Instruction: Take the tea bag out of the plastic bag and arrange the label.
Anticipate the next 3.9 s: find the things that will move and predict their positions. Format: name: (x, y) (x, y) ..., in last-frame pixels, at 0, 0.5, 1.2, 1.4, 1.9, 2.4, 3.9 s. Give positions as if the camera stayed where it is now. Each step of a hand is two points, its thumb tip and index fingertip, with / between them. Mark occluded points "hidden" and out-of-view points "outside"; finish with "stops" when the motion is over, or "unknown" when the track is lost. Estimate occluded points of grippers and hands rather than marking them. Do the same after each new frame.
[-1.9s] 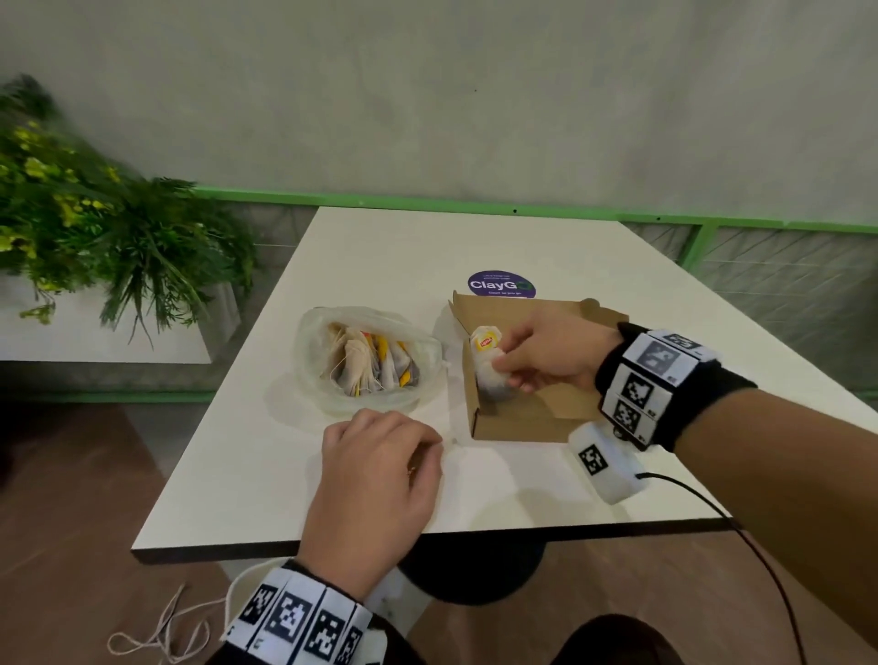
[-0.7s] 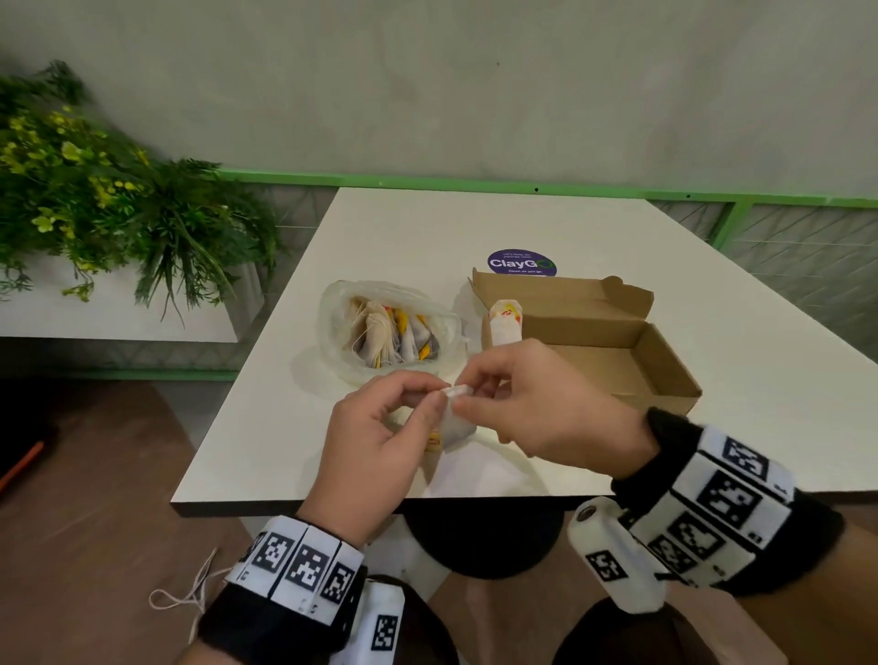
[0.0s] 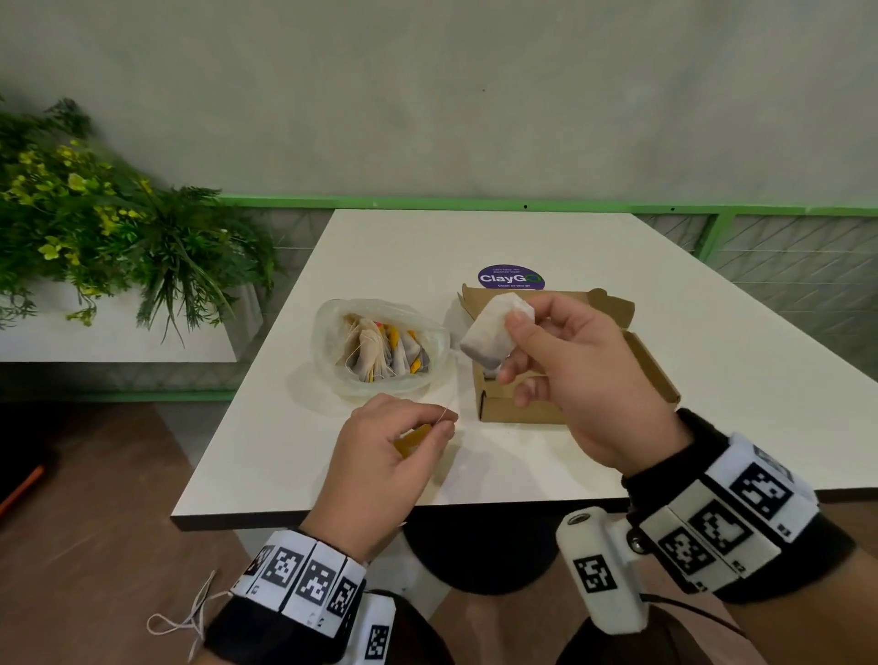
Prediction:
white tea bag with yellow label: (492, 330) (469, 394) (454, 426) (456, 450) (466, 465) (464, 475) (467, 445)
left hand: (450, 425)/(459, 419) (436, 425)/(443, 434) (432, 425)/(438, 434) (437, 420)/(447, 419) (447, 431)/(432, 412) (444, 440)/(438, 433) (453, 444)/(466, 437)
right hand: (512, 316)/(502, 325) (476, 379)/(475, 389) (450, 408)/(455, 421) (448, 427)/(454, 439) (452, 436)/(450, 458) (458, 464)/(449, 468) (461, 448)/(463, 433)

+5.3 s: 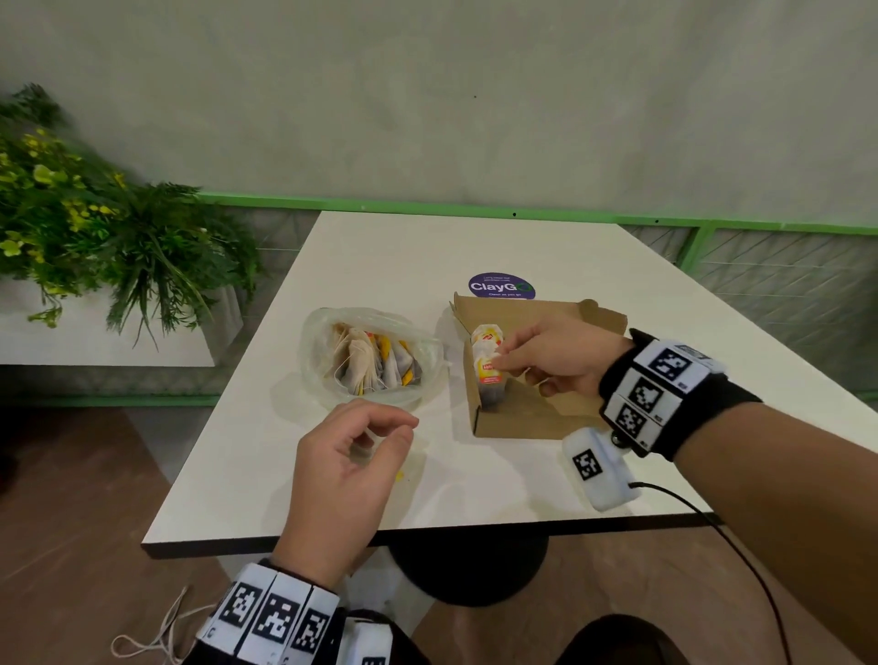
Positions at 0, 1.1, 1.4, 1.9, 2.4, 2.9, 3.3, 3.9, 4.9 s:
white tea bag with yellow label: hidden (359, 443) (359, 443) (369, 453) (385, 451) (415, 437) (453, 452) (423, 436) (406, 450)
left hand: (405, 436)/(417, 429) (394, 427)/(402, 424) (330, 423)/(340, 407) (378, 472)/(379, 442) (405, 453)/(392, 436) (408, 421)/(414, 424) (471, 456)/(469, 438) (408, 416)/(418, 407) (440, 436)/(442, 448)
right hand: (489, 369)/(498, 362) (500, 401)/(488, 404) (498, 367)/(483, 375) (422, 480)/(414, 451) (418, 538)/(422, 503) (451, 487)/(460, 465) (461, 458)/(460, 440) (487, 452)/(474, 435) (486, 447)/(484, 433)

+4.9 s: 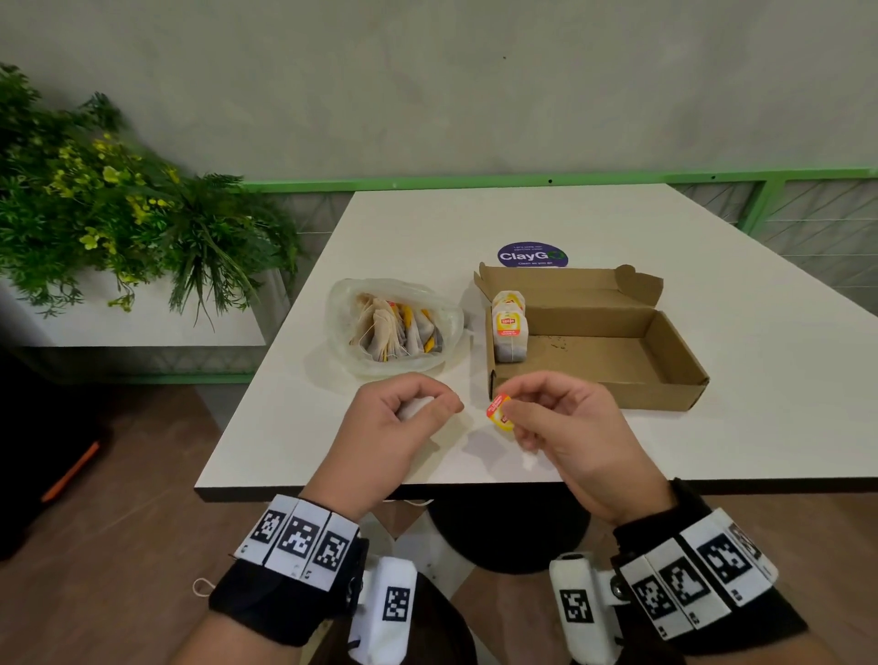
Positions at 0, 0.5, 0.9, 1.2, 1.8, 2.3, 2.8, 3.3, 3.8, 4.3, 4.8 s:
white tea bag with yellow label: (417, 407) (416, 407) (392, 405) (405, 392) (458, 459) (419, 373) (430, 387) (442, 407) (432, 414) (432, 410) (434, 401)
left hand: (454, 397)/(457, 409) (454, 403)/(458, 416) (406, 374)/(412, 388) (396, 386)/(441, 370) (453, 455)/(470, 423) (410, 367)/(413, 355) (425, 379)/(423, 363) (438, 401)/(448, 367) (445, 401)/(443, 359) (453, 403)/(438, 353) (445, 402)/(442, 364)
right hand: (501, 408)/(499, 395) (492, 411)/(491, 410) (517, 405)/(514, 403) (521, 399)/(511, 383) (514, 393)/(513, 387) (463, 448)/(461, 430) (475, 486)/(456, 446) (449, 368)/(445, 369) (452, 381)/(448, 378) (459, 379)/(454, 391) (464, 386)/(454, 374)

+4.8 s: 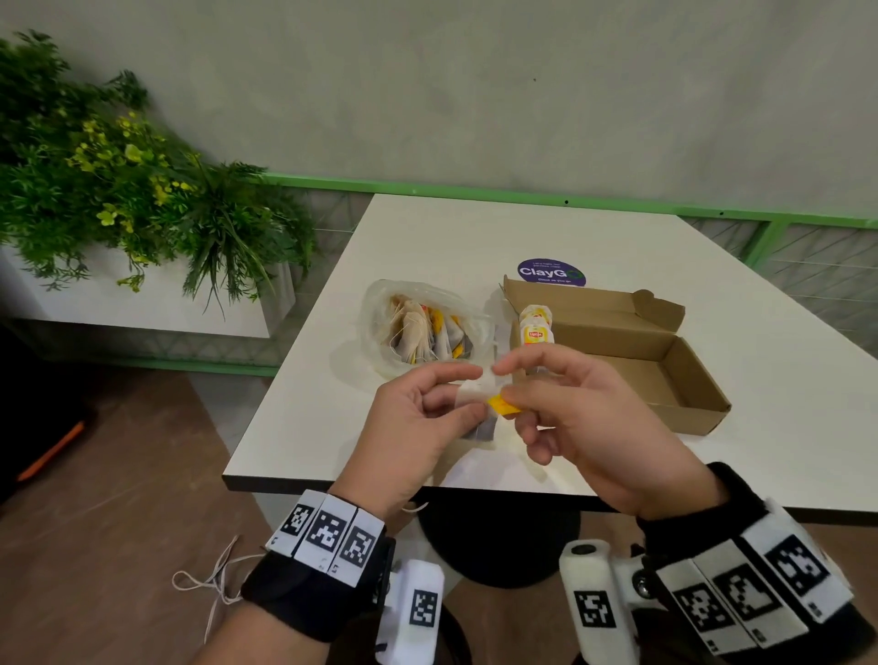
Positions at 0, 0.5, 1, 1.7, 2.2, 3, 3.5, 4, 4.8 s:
left hand: (480, 408)/(479, 372) (476, 409)/(491, 395) (475, 396)/(489, 391) (481, 403)/(477, 396) (481, 406)/(477, 386) (486, 405)/(483, 389) (477, 398)/(484, 381) (476, 405)/(471, 367) (483, 411)/(480, 400)
right hand: (505, 394)/(495, 382) (484, 372)/(475, 375) (485, 367)/(481, 382) (479, 393)/(475, 385) (494, 389)/(487, 398) (501, 401)/(477, 399) (492, 382)/(491, 380) (492, 384)/(493, 382) (499, 386)/(492, 380)

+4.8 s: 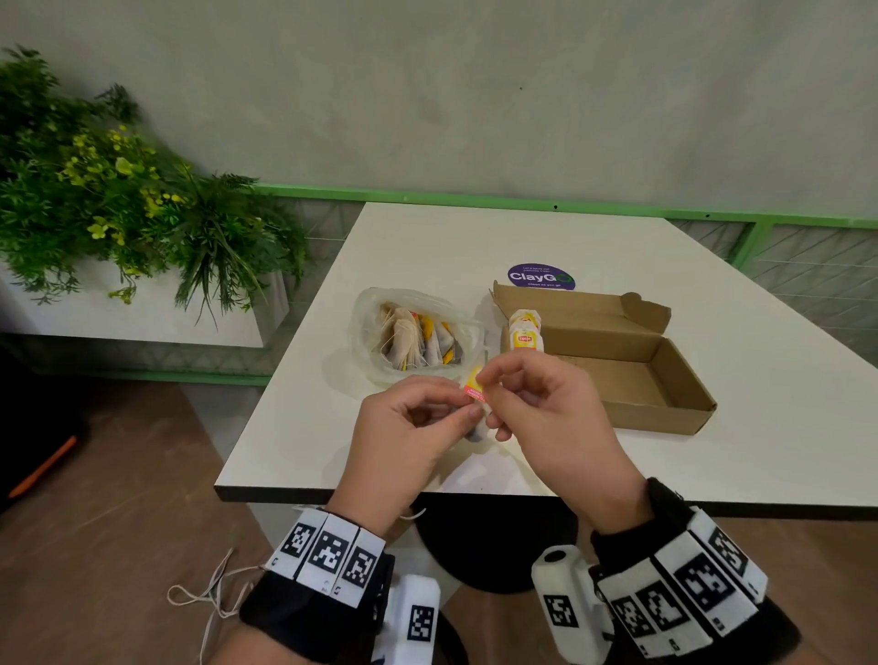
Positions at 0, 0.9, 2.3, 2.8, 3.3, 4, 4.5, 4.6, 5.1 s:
white tea bag with yellow label: (476, 409) (477, 412) (525, 344) (535, 357) (535, 356) (528, 351) stops
left hand: (473, 415)/(469, 405) (467, 414)/(471, 414) (450, 391)/(456, 369) (450, 397)/(463, 390) (453, 397)/(467, 392) (451, 394)/(466, 392) (442, 393)/(449, 409) (440, 391)/(446, 410) (434, 378)/(417, 353)
right hand: (488, 391)/(480, 384) (485, 396)/(472, 384) (529, 325)/(530, 313) (544, 346)/(543, 337) (559, 350)/(550, 336) (549, 319)/(546, 313) (386, 348)/(406, 341) (401, 344)/(408, 340) (434, 278)/(449, 283)

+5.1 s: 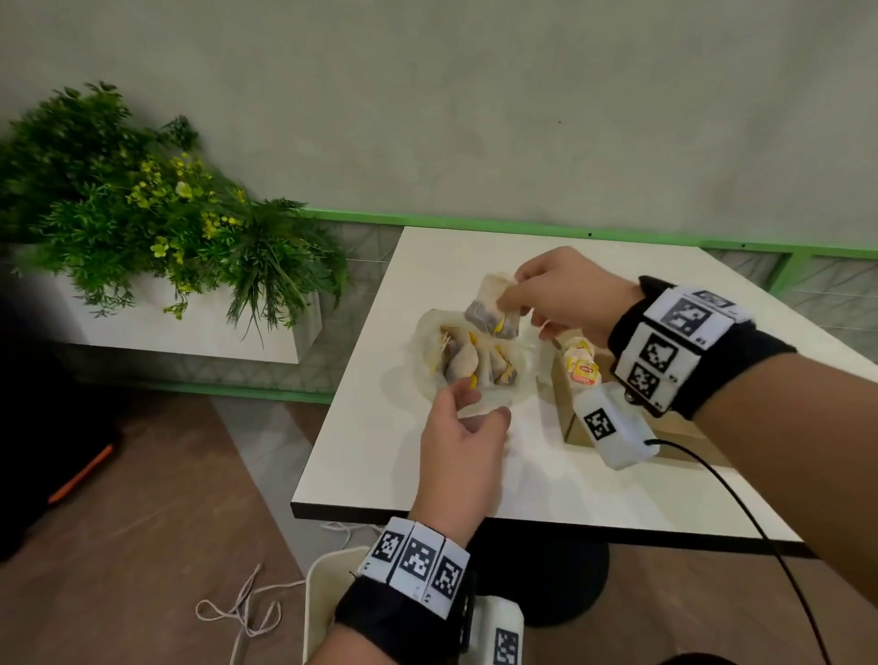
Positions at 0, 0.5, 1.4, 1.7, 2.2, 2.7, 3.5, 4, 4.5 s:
white tea bag with yellow label: (488, 306) (502, 407) (501, 415) (482, 407) (498, 416) (492, 414) (505, 430) (490, 418) (493, 424)
white tea bag with yellow label: (505, 315) (519, 353) (545, 424) (543, 427) (553, 441) (547, 443) (567, 464) (553, 446) (550, 449)
left hand: (502, 405)/(484, 379) (530, 441)/(532, 401) (539, 438)/(530, 408) (522, 426)/(518, 399) (540, 433)/(535, 416) (526, 415)/(529, 416) (554, 437)/(550, 437) (534, 423)/(530, 419) (539, 436)/(543, 431)
right hand: (502, 307)/(518, 312) (499, 408)/(530, 427) (559, 463)/(549, 419) (575, 428)/(578, 415) (561, 426)/(560, 434) (569, 422)/(563, 434) (572, 422)/(577, 439) (566, 425)/(561, 431) (559, 427)/(557, 429)

